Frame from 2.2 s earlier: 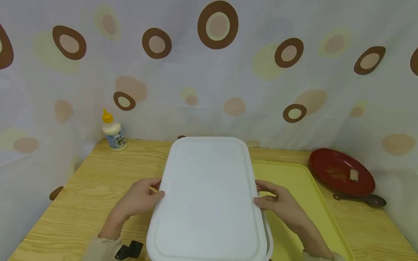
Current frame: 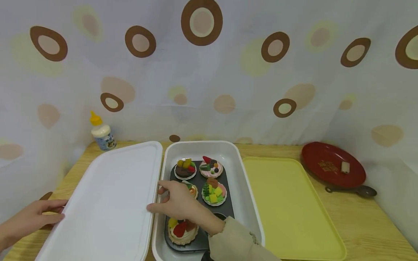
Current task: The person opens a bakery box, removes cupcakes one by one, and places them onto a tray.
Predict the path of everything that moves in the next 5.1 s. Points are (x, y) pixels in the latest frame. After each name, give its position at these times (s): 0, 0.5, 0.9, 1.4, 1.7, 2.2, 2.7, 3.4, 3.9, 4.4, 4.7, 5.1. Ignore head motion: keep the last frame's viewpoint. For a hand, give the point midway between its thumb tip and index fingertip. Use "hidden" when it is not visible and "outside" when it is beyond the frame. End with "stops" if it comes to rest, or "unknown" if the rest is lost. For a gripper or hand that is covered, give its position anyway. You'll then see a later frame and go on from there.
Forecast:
white plastic box lid: (110, 203) (109, 208) (109, 209) (109, 213) stops
right hand: (161, 192) (158, 197) (158, 202) (158, 189) (160, 185) (191, 183) (218, 178) (225, 169) (220, 163) (220, 163) (218, 166) (216, 167)

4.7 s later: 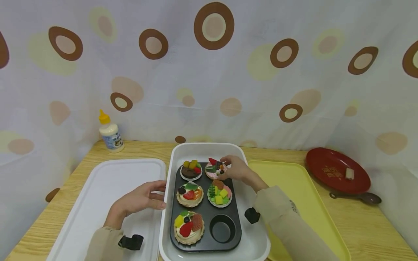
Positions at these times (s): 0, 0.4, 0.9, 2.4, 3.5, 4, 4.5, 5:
pink frosted cupcake with strawberry: (216, 169) (215, 169) (215, 169) (217, 169) (223, 158) (238, 150) (264, 152) (267, 165)
right hand: (223, 168) (222, 169) (221, 169) (222, 170) (231, 155) (244, 149) (266, 153) (271, 162)

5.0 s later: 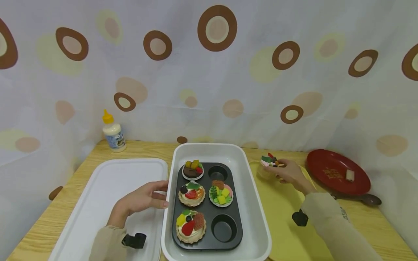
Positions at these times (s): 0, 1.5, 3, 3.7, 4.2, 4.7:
cupcake with green and yellow toppings: (221, 194) (221, 194) (220, 193) (220, 193) (220, 187) (221, 181)
right hand: (272, 163) (255, 151) (222, 190) (225, 193) (225, 188) (226, 179)

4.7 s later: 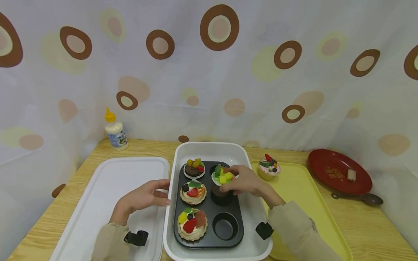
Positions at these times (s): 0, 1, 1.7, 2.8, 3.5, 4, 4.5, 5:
cupcake with green and yellow toppings: (222, 180) (251, 159) (291, 157) (297, 174) stops
right hand: (227, 178) (254, 157) (291, 155) (298, 171) (302, 159) (272, 145) (223, 153) (205, 155)

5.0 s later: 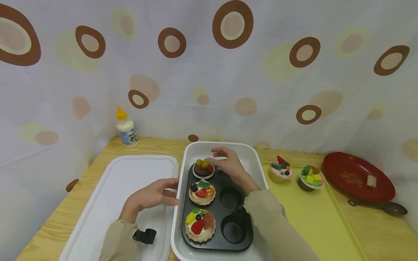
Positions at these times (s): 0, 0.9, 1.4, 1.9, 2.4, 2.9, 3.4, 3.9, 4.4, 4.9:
chocolate frosted cupcake: (203, 169) (203, 169) (203, 169) (203, 169) (204, 169) (207, 160) (203, 160) (223, 153) (261, 162) (283, 177)
right hand: (215, 155) (208, 170) (209, 171) (209, 172) (209, 172) (210, 161) (210, 157) (230, 148) (267, 160) (289, 173)

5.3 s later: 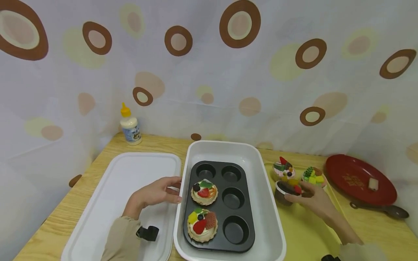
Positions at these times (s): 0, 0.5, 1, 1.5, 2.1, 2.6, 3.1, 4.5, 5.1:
cream cupcake with blackberry, strawberry and leaf: (204, 193) (204, 193) (204, 193) (204, 193) (204, 193) (204, 193) (204, 192) (205, 185) (211, 173)
right hand: (294, 185) (293, 192) (296, 186) (276, 167) (225, 165) (217, 174) (211, 189) (211, 183) (216, 171)

